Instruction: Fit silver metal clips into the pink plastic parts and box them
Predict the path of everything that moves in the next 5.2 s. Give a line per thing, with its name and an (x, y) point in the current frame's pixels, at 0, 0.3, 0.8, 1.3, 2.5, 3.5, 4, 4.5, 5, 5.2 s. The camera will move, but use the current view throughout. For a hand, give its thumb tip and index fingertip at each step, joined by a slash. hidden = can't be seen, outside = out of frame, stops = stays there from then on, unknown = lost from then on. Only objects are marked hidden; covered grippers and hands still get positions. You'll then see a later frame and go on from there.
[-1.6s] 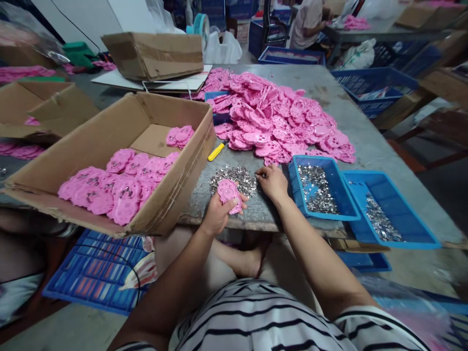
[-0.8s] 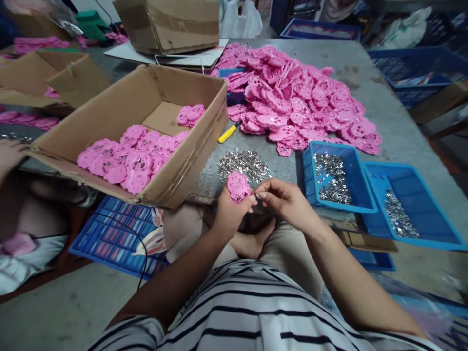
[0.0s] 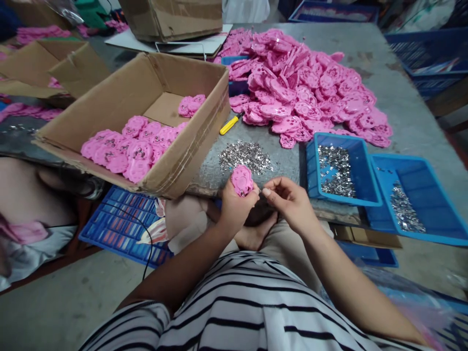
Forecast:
pink plastic part: (243, 181) (245, 183) (259, 208) (274, 220) (259, 202) (284, 173) (281, 173) stops
small silver metal clip: (262, 190) (263, 194) (282, 198) hidden hidden hidden hidden hidden hidden hidden
right hand: (261, 189)/(265, 190) (263, 193)/(266, 199) (281, 200)/(286, 207) (285, 218)/(283, 223) (267, 204)/(266, 206) (435, 160)/(432, 154) (374, 182)/(370, 182) (377, 175)/(383, 180) (347, 181)/(338, 179) (345, 183)/(338, 188)

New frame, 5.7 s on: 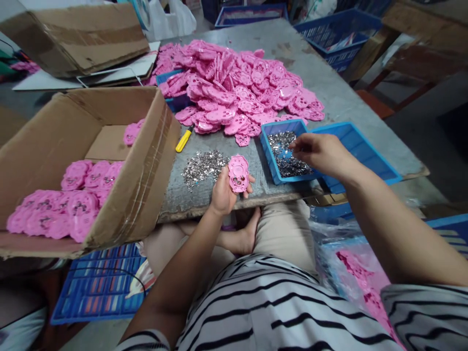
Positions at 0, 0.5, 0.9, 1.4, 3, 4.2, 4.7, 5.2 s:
pink plastic part: (238, 174) (232, 200) (236, 201) (232, 199) (240, 201) (29, 118) (105, 117) (111, 130)
small silver metal clip: (288, 149) (256, 199) (257, 206) (249, 207) hidden hidden hidden hidden
left hand: (227, 162)/(244, 170) (251, 208)/(239, 199) (259, 209)/(240, 199) (248, 207)/(234, 198) unknown
right hand: (292, 157)/(288, 155) (256, 203)/(258, 196) (259, 210)/(261, 207) (248, 210)/(256, 209) (248, 203)/(253, 212) (207, 127)/(212, 121) (210, 123)/(216, 119) (207, 129)/(213, 123)

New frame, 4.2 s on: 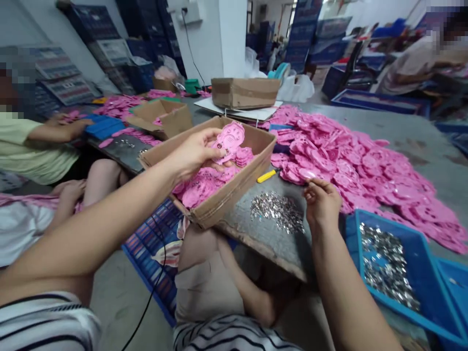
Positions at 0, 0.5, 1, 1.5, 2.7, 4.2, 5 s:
pink plastic part: hidden hidden hidden hidden hidden (308, 220) (278, 219)
left hand: (230, 157)/(230, 140) (233, 147)/(232, 140) (226, 151)/(227, 144) (231, 153)/(232, 148) (270, 135)/(280, 128) (287, 214)/(288, 212) (284, 219)/(280, 217)
right hand: (306, 186)/(312, 183) (307, 183)/(313, 182) (300, 184)/(306, 182) (301, 185)/(308, 182) (305, 185)/(305, 186) (315, 218)/(309, 225) (316, 228)/(317, 227)

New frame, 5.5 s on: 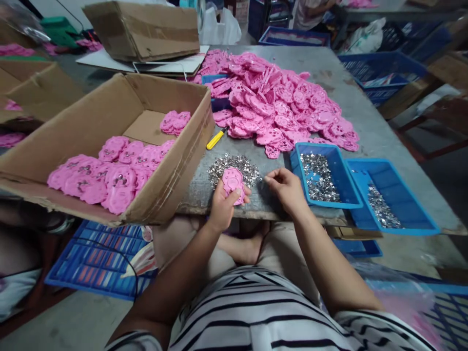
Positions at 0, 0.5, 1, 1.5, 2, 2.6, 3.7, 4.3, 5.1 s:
pink plastic part: (233, 184) (241, 224) (240, 225) (249, 230) (255, 235) (256, 242) (262, 245) (261, 248) (275, 266)
small silver metal clip: (264, 177) (261, 226) (259, 231) (267, 231) (270, 237) hidden hidden hidden hidden
left hand: (245, 190)/(238, 183) (256, 236)/(245, 220) (254, 236)/(244, 221) (252, 225)/(255, 223) (266, 250)/(254, 217) (272, 258)/(258, 232) (276, 264)/(266, 236) (276, 268)/(267, 237) (287, 285)/(285, 255)
right hand: (263, 178)/(267, 180) (262, 225)/(263, 230) (261, 231)/(262, 233) (268, 231)/(270, 237) (270, 235)/(273, 241) (266, 241)/(270, 248) (272, 245)/(276, 249) (270, 247)/(275, 249) (332, 175)/(329, 170)

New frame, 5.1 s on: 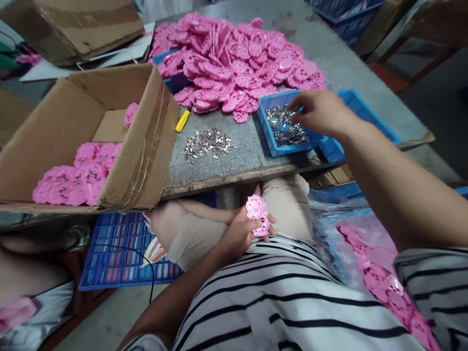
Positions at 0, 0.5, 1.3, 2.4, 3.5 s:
pink plastic part: (257, 214) (259, 220) (255, 219) (224, 187) (235, 194)
small silver metal clip: hidden hidden hidden (246, 187) (242, 198)
left hand: (267, 224)/(267, 204) (266, 229)/(267, 207) (263, 225)/(261, 211) (239, 193)/(228, 184) (216, 179)/(236, 178)
right hand: (294, 119)/(291, 115) (290, 132)/(288, 134) (291, 126)/(286, 128) (247, 185)/(249, 188) (241, 195)/(248, 203)

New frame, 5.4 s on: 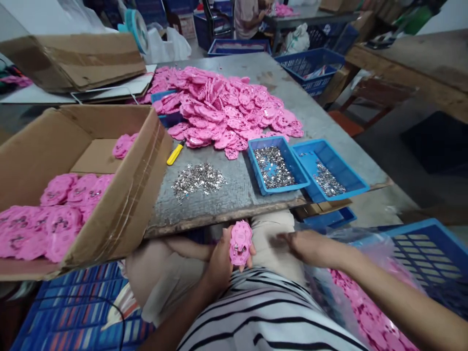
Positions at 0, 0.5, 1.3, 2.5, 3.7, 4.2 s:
pink plastic part: (241, 243) (232, 236) (222, 226) (219, 227) (213, 231) (212, 236)
small silver metal clip: hidden hidden (273, 170) (236, 236) (232, 236) (230, 233)
left hand: (229, 227)/(250, 237) (217, 222)/(244, 237) (214, 211)/(231, 221) (240, 236)/(225, 226) (236, 238)/(218, 228) (191, 232)/(217, 222)
right hand: (294, 248)/(290, 251) (277, 178)/(275, 180) (265, 172)/(278, 171) (234, 235)/(240, 236) (231, 237)/(237, 239) (229, 233)/(238, 240)

